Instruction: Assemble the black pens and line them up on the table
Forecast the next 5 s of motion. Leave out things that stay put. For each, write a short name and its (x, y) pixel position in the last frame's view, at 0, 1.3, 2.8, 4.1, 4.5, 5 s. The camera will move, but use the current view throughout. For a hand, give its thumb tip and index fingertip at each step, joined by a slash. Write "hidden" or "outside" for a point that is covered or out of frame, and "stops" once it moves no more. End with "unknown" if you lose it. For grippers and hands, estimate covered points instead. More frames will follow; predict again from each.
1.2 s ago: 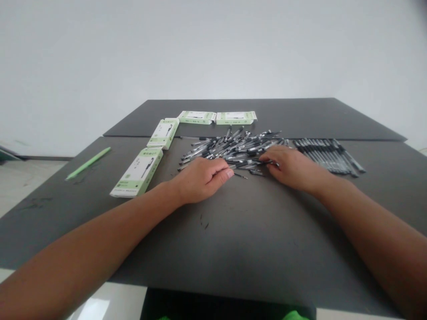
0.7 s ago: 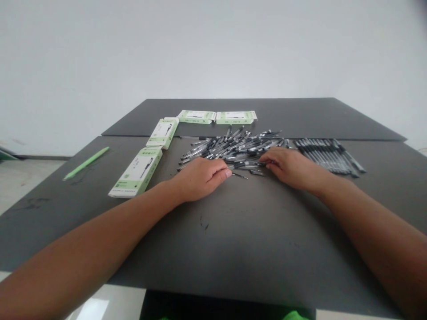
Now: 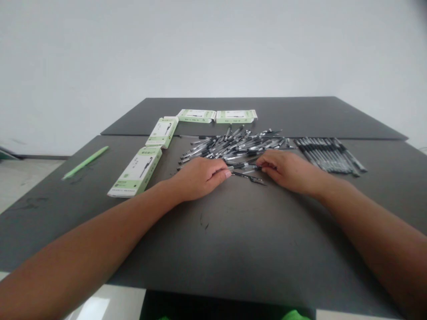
thin black ink refill: (240, 175) (242, 175) (245, 176) (245, 169) (245, 164) (259, 150)
clear and black pen cap: (258, 180) hidden hidden hidden (274, 188) (274, 188)
left hand: (229, 174)/(226, 175) (231, 174)/(228, 175) (231, 174)/(228, 175) (227, 168)/(224, 169) (222, 161)/(220, 165) (224, 165)/(222, 168)
right hand: (265, 167)/(258, 169) (261, 181)/(253, 178) (263, 180)/(253, 177) (263, 179)/(257, 173) (255, 169)/(258, 172) (269, 146)/(276, 151)

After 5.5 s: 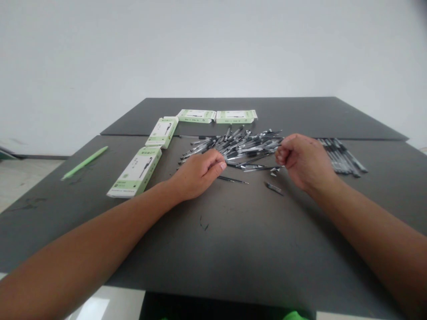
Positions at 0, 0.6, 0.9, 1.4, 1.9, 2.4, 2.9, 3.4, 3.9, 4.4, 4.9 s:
clear pen barrel with black grip: (231, 155) (231, 155) (231, 156) (231, 156) (232, 157) (232, 158) (232, 159) (232, 161) (232, 162) (231, 164) (232, 166)
thin black ink refill: (266, 148) (266, 149) (266, 150) (266, 150) (266, 151) (265, 152) (262, 154) (259, 157) (258, 158) (256, 159) (254, 163)
right hand: (279, 145)/(287, 149) (279, 144)/(289, 150) (279, 146)/(289, 150) (280, 148)/(287, 151) (280, 150)/(287, 152) (275, 150)/(285, 155) (271, 151)/(280, 157) (266, 154)/(274, 159) (265, 155)/(273, 161) (262, 157)/(268, 162) (259, 159)/(264, 165)

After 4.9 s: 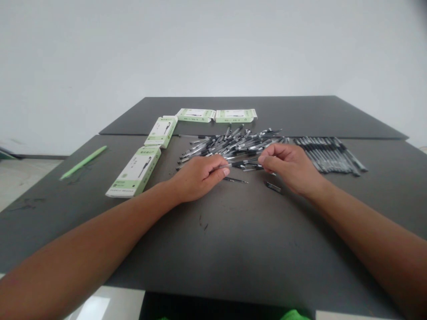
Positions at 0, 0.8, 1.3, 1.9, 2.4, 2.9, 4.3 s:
clear pen barrel with black grip: (230, 165) (230, 166) (230, 167) (230, 166) (230, 166) (230, 166) (231, 156)
right hand: (258, 159)/(262, 164) (253, 163)/(259, 168) (249, 168)/(255, 172) (248, 170)/(250, 171) (250, 165)/(252, 170) (250, 164)/(254, 172) (276, 136)/(260, 150)

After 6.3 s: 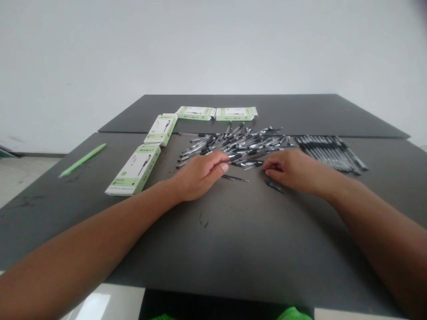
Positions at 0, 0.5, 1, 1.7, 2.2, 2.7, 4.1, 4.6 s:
left hand: (228, 167)/(228, 165) (228, 167)/(229, 164) (228, 167)/(229, 164) (229, 167)/(229, 164) (230, 169)/(230, 167) (229, 171)/(229, 168) (231, 172)/(232, 171) (231, 173)/(233, 172)
right hand: (270, 173)/(266, 177) (266, 171)/(263, 176) (268, 174)/(265, 177) (264, 172)/(261, 172) (258, 168)/(260, 165) (254, 161)/(260, 156) (250, 166)/(257, 159) (250, 167)/(257, 161)

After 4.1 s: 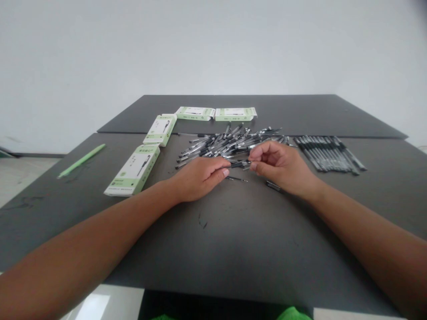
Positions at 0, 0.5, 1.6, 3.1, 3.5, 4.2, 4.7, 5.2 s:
right hand: (248, 167)/(254, 160) (248, 168)/(255, 162) (247, 166)/(255, 161) (250, 162)/(251, 157) (251, 165)/(248, 159) (249, 168)/(251, 170) stops

